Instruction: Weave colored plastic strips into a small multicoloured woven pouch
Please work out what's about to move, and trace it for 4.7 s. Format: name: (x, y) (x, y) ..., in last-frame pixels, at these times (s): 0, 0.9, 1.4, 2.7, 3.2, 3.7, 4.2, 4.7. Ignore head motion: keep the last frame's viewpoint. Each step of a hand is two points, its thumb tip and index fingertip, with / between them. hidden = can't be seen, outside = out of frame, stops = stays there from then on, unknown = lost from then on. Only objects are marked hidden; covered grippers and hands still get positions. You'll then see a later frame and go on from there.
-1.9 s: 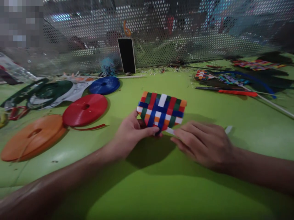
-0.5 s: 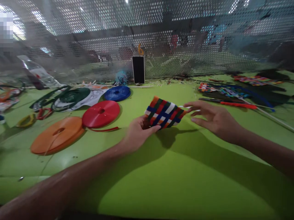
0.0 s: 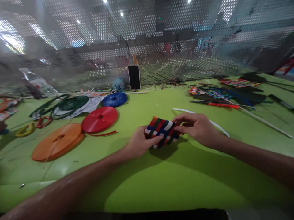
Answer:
multicoloured woven pouch: (163, 132) (165, 134) (162, 133) (162, 139) (162, 130) (163, 128) (164, 133) (163, 125)
left hand: (165, 137)/(164, 134) (163, 138)/(163, 135) (162, 138)/(161, 135) (148, 119)/(147, 107) (157, 136)/(158, 129) (162, 140)/(160, 127) (161, 145)/(158, 132) (155, 123)/(155, 123)
right hand: (173, 128)/(172, 125) (167, 129)/(175, 132) (164, 129)/(165, 130) (177, 138)/(181, 148) (178, 129)/(169, 131) (167, 123)/(167, 125) (164, 125)/(160, 121) (162, 117)/(169, 117)

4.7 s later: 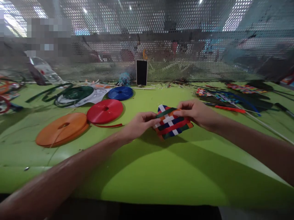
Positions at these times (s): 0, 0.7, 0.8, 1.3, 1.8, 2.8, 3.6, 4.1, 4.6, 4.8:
multicoloured woven pouch: (172, 122) (171, 129) (170, 128) (170, 130) (169, 128) (171, 133) (163, 118) (172, 125) (165, 116) (171, 115)
left hand: (164, 120)/(163, 120) (166, 125)/(160, 128) (167, 124)/(161, 125) (166, 125)/(161, 127) (168, 127)/(163, 121) (168, 128)/(170, 121) (155, 117)/(151, 108) (164, 121)/(161, 110) (163, 119)/(155, 111) (167, 122)/(162, 111)
right hand: (173, 114)/(179, 115) (174, 122)/(179, 125) (175, 123)/(178, 125) (175, 124)/(179, 125) (176, 126)/(178, 128) (176, 127)/(175, 126) (175, 120)/(174, 116) (187, 116)/(186, 114) (171, 126)/(171, 123) (171, 123)/(175, 123)

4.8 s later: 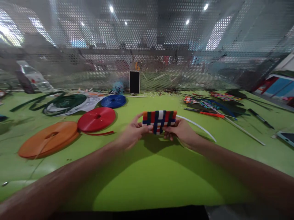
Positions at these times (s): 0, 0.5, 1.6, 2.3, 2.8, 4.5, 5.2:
multicoloured woven pouch: (159, 121) (155, 123) (127, 98) (122, 99) (126, 101) (45, 79) (103, 91)
thin wooden stick: (137, 97) (137, 97) hidden hidden hidden (128, 91) (186, 77)
woven piece with stick handle: (210, 105) (210, 105) (210, 105) (189, 95) (178, 101) stops
dark green leaf-like sheet: hidden hidden hidden hidden (219, 84) (194, 102) (194, 102)
blue plastic strip: (227, 108) (227, 108) (227, 108) (224, 89) (221, 101) stops
left hand: (155, 127)/(151, 117) (157, 134)/(155, 129) (134, 108)/(130, 104) (130, 107)/(127, 103) (132, 110)/(129, 106) (62, 86)/(59, 88) (110, 95)/(105, 91)
right hand: (159, 128)/(163, 128) (160, 131)/(163, 131) (222, 115)/(223, 114) (232, 97)/(235, 95) (226, 101)/(228, 99) (139, 91)/(141, 90) (222, 68)/(218, 77)

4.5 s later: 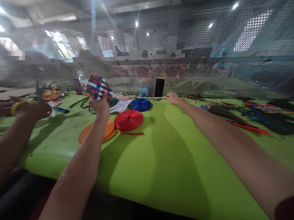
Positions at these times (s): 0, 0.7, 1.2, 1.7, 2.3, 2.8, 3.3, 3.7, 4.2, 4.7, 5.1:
multicoloured woven pouch: (98, 87) (136, 98) (154, 101) (176, 114) (188, 134) (190, 134) (170, 113) (169, 112) (175, 116) (180, 124) (189, 131)
thin wooden stick: (154, 98) (222, 89) (210, 143) (210, 143) (210, 143) (210, 143) (183, 134) (199, 124) (209, 115) (202, 121) (194, 122)
left hand: (107, 92)/(105, 94) (141, 102)/(137, 98) (157, 105)/(155, 99) (179, 113)/(174, 111) (192, 138)/(187, 134) (190, 141)/(188, 133) (174, 118)/(168, 108) (166, 110)/(165, 108) (171, 115)/(168, 110) (178, 122)/(175, 113) (185, 130)/(179, 122)
right hand: (163, 98)/(164, 97) (265, 78)/(261, 88) (254, 123)/(244, 120) (216, 145)/(214, 140) (189, 129)/(189, 128) (191, 128)/(189, 126) (188, 136)/(190, 136) (206, 127)/(202, 124) (214, 117)/(204, 114) (206, 123)/(201, 122) (197, 125)/(191, 122)

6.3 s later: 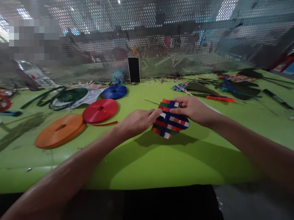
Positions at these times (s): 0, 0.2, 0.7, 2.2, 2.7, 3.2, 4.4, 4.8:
left hand: (158, 119)/(160, 116) (159, 115)/(161, 113) (159, 113)/(162, 114) (162, 114)/(161, 108) (163, 114)/(164, 114) (161, 118)/(157, 105) (161, 110)/(160, 113) (162, 118)/(161, 114)

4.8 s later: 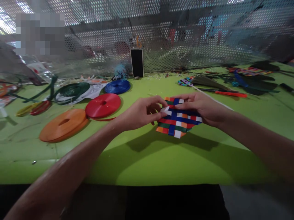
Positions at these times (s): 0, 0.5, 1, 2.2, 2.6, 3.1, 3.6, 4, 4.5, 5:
multicoloured woven pouch: (178, 117) (177, 114) (177, 112) (175, 114) (174, 115) (174, 115) (174, 114) (174, 113) (174, 117) (172, 114)
left hand: (168, 113)/(167, 110) (163, 106)/(164, 106) (165, 100)/(164, 104) (169, 112)/(161, 107) (169, 112)/(160, 104) (172, 113)/(171, 113) (172, 111)/(170, 114) (168, 107)/(167, 116) (171, 113)/(164, 123) (172, 112)/(170, 122)
right hand: (173, 107)/(168, 100) (174, 105)/(169, 99) (176, 103)/(170, 93) (173, 105)/(168, 95) (173, 107)/(167, 96) (172, 107)/(166, 97) (173, 106)/(167, 97) (174, 106)/(169, 96) (171, 118)/(171, 110) (170, 109)/(169, 102)

